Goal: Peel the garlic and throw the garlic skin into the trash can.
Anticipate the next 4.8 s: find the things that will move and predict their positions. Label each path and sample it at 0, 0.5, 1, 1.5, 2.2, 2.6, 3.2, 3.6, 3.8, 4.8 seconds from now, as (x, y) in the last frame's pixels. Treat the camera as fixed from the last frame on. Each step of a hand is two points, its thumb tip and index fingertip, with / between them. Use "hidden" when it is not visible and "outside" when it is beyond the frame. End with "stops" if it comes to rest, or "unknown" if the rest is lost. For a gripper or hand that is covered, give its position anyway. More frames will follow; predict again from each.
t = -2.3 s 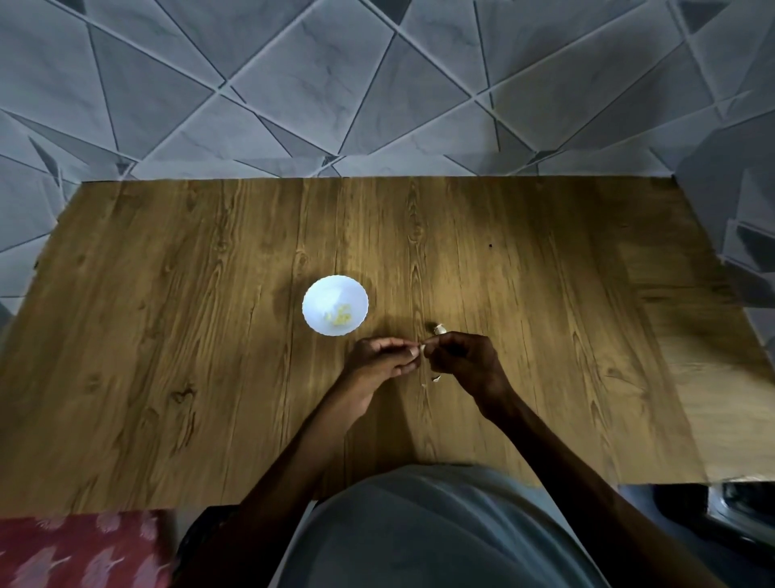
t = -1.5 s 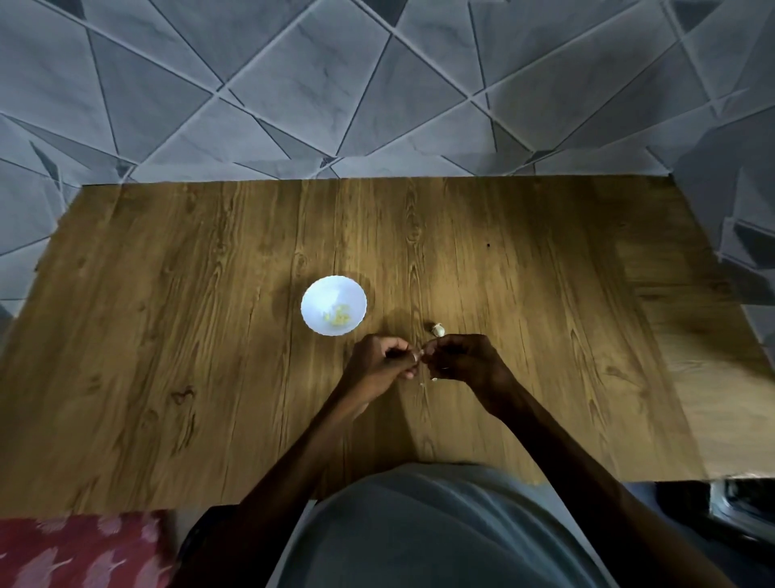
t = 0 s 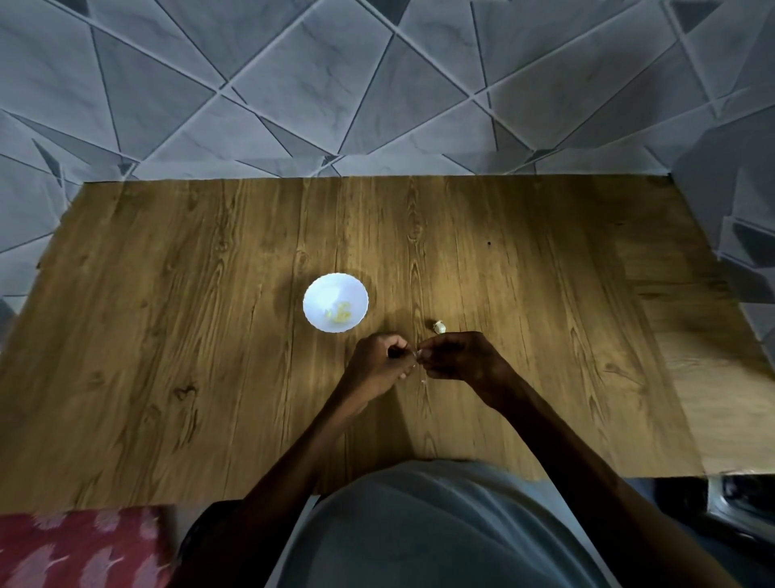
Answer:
small garlic clove: (415, 353) (417, 348) (409, 357) (422, 352) (414, 353) (411, 354) (402, 359) (386, 352) stops
left hand: (414, 354)/(416, 357) (412, 350)/(417, 354) (405, 360)/(406, 356) (414, 362)/(426, 350) (408, 350)/(409, 350) (413, 351)/(409, 351) (402, 360)/(400, 353) (382, 349)/(383, 346) (379, 347)/(381, 347) (373, 368)/(379, 365)
right hand: (428, 356)/(419, 349) (424, 357)/(417, 346) (427, 360)/(425, 348) (432, 356)/(432, 341) (427, 358)/(433, 333) (432, 365)/(430, 353) (441, 359)/(432, 357) (448, 353)/(438, 352) (443, 358)/(434, 353) (429, 400)/(421, 376)

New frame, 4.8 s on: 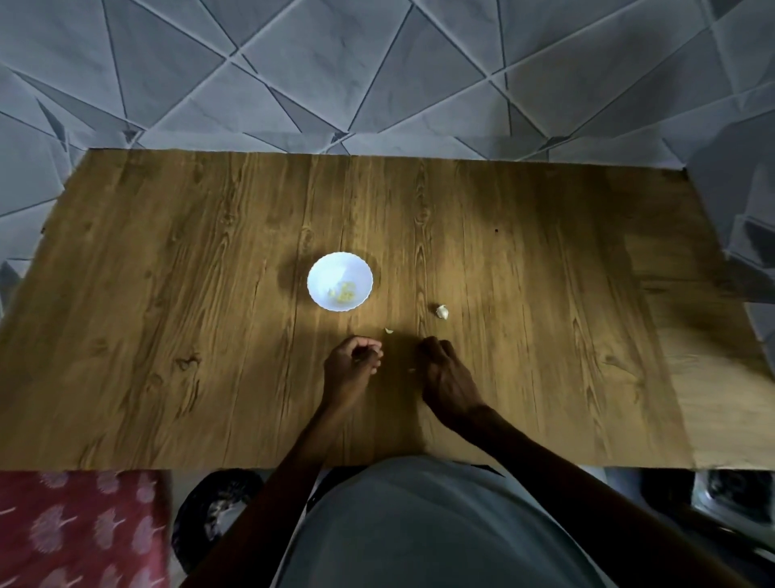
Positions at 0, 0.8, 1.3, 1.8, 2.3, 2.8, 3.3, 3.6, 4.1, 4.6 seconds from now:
bunch of garlic skins: (419, 369) (400, 361) (386, 356) (371, 361) (355, 368) (358, 367) (375, 370) (363, 375) (363, 383) (344, 414)
left hand: (374, 348)/(380, 345) (366, 356)/(373, 355) (379, 339)/(392, 339) (367, 340)/(387, 335) (353, 347)/(374, 342) (355, 349)/(378, 338) (373, 352)/(393, 344) (360, 356)/(379, 346) (359, 364)/(381, 354) (341, 395)/(360, 384)
right hand: (428, 383)/(422, 359) (414, 377)/(407, 373) (406, 353)/(387, 351) (451, 334)/(437, 333) (426, 361)/(418, 358) (411, 349)/(403, 350) (435, 335)/(427, 336) (435, 353)/(428, 352) (436, 384)/(419, 362) (432, 410)/(409, 386)

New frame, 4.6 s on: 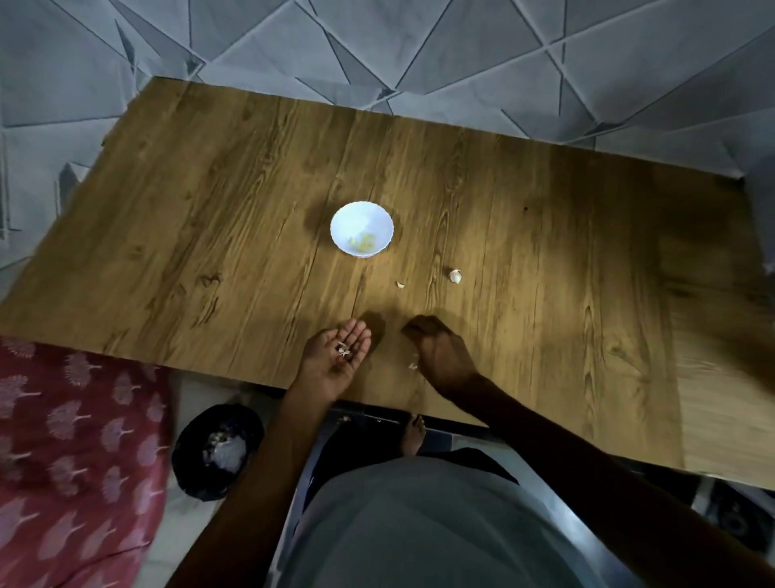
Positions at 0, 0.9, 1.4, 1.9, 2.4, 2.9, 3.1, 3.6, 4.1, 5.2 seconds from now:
bunch of garlic skins: (343, 349) (335, 369) (350, 359) (377, 353) (375, 341) (341, 337) (341, 341) (348, 348) (348, 349) (296, 396)
left hand: (343, 332)/(363, 324) (338, 349)/(359, 348) (350, 340)/(369, 340) (376, 337)/(391, 331) (377, 324)/(401, 318) (341, 319)/(363, 312) (341, 321)/(362, 315) (349, 328)/(371, 325) (348, 330)/(369, 328) (288, 382)/(311, 368)
right hand: (427, 364)/(409, 338) (421, 381)/(413, 370) (399, 354)/(388, 352) (381, 352)/(367, 350) (436, 328)/(421, 319) (430, 373)/(420, 352) (445, 350)/(431, 329) (427, 357)/(423, 351) (429, 371)/(433, 350) (288, 382)/(278, 378)

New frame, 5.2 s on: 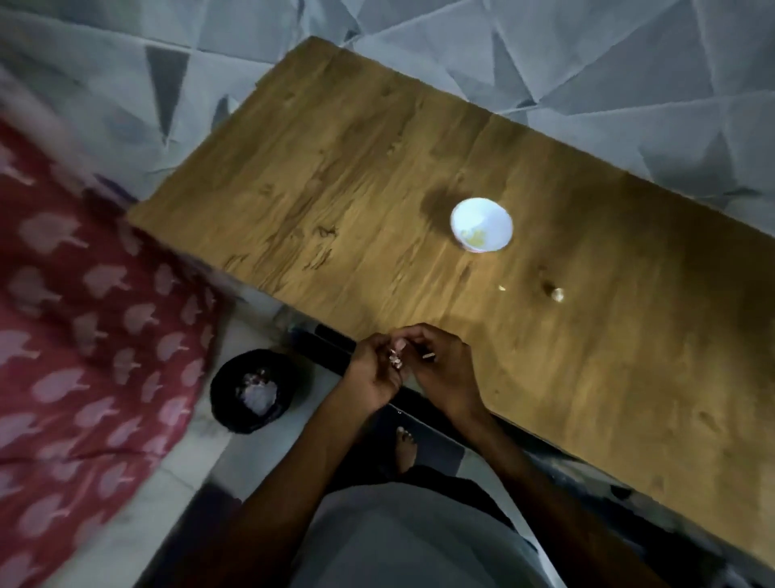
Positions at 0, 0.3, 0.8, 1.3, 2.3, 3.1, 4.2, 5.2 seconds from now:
small garlic clove: (501, 287) (501, 287) (501, 287) (501, 287) (501, 287) hidden (531, 275) (547, 278)
bunch of garlic skins: (395, 359) (282, 385) (230, 396) hidden hidden hidden hidden hidden
left hand: (388, 344)/(415, 337) (270, 372)/(286, 356) (215, 394)/(237, 387) (209, 392)/(233, 381) (314, 266)/(327, 261) (491, 291)/(504, 282) (527, 281)/(533, 278) (542, 282)/(539, 284)
right hand: (402, 343)/(394, 336) (282, 376)/(275, 381) (208, 401)/(210, 401) (217, 392)/(233, 392) (365, 290)/(356, 281) (549, 292)/(542, 285) (559, 291)/(555, 286) (564, 299)/(561, 291)

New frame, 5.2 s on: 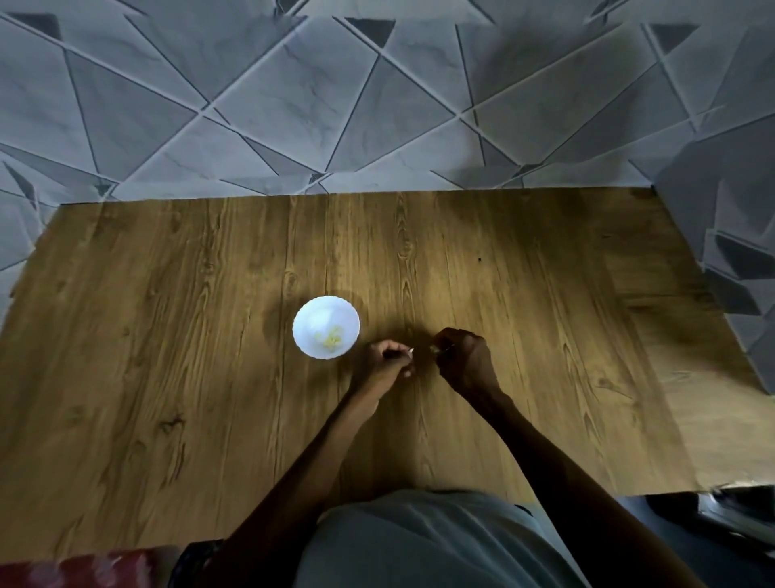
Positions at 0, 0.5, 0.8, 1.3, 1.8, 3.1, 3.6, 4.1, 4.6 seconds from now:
small garlic clove: (411, 350) (413, 372) (411, 385) hidden hidden (403, 392) stops
left hand: (410, 353)/(410, 353) (410, 376)/(413, 371) (401, 387)/(409, 386) (385, 414)/(378, 371) (392, 396)/(391, 378) (399, 394)/(404, 395) (388, 392)/(392, 391) stops
right hand: (440, 352)/(433, 347) (421, 373)/(416, 363) (419, 382)/(414, 379) (432, 393)/(429, 391) (427, 380)/(425, 381) (423, 389)/(413, 379) (424, 387)/(418, 378) (409, 385)/(407, 384) (410, 384)/(407, 386)

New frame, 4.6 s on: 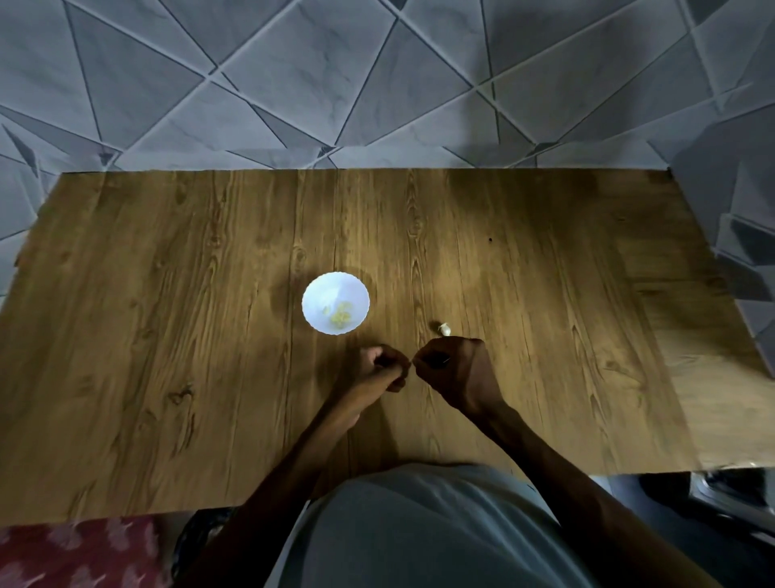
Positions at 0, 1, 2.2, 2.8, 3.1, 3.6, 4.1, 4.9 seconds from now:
small garlic clove: (409, 364) (404, 374) (388, 360) stops
bunch of garlic skins: hidden hidden (416, 386) (402, 396) (404, 388) (407, 375) (377, 400) (302, 465)
left hand: (400, 368)/(402, 363) (400, 372)/(397, 376) (383, 358)/(385, 361) (354, 372)/(359, 370) (356, 379)/(361, 376) (373, 374)/(385, 375) (367, 376)/(384, 371) (285, 446)/(300, 434)
right hand: (420, 360)/(417, 362) (436, 358)/(425, 360) (461, 369)/(448, 366) (419, 391)/(399, 386) (404, 396)/(401, 391) (414, 377)/(405, 373) (441, 373)/(434, 368) (370, 445)/(352, 443)

